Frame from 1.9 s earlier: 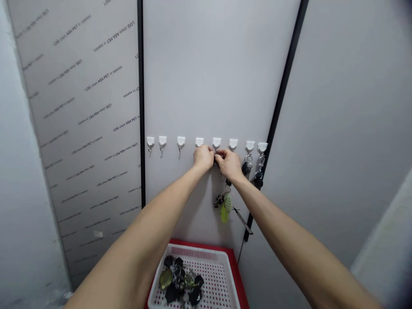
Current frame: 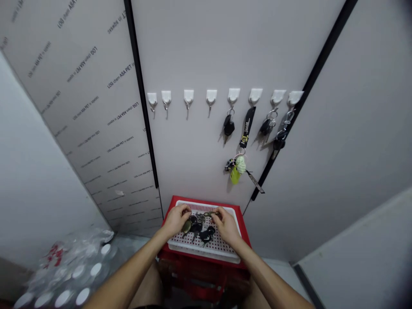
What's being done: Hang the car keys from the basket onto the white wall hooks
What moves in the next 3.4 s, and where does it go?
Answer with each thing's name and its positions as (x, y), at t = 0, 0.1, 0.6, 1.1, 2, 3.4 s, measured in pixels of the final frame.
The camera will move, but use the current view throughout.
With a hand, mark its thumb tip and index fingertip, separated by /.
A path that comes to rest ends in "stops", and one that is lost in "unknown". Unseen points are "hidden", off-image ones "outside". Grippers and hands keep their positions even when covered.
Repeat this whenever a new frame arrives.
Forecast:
key bunch with olive-brass charms: (197, 220) (198, 219) (201, 208) (201, 206) (199, 213) (211, 115)
left hand: (190, 214)/(192, 215) (192, 217)/(195, 213) (196, 215)/(201, 211) (198, 201)/(199, 203) (202, 193)/(202, 192) (212, 107)/(216, 105)
right hand: (213, 214)/(212, 216) (212, 212)/(213, 214) (214, 204)/(215, 204) (222, 203)/(223, 203) (205, 206)/(200, 198) (216, 119)/(213, 113)

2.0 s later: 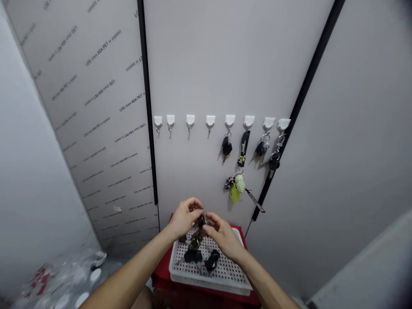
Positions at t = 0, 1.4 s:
key bunch with olive-brass charms: (198, 233) (211, 155)
left hand: (201, 212)/(201, 211) (210, 132)/(214, 130)
right hand: (204, 226)/(199, 217) (214, 142)/(212, 137)

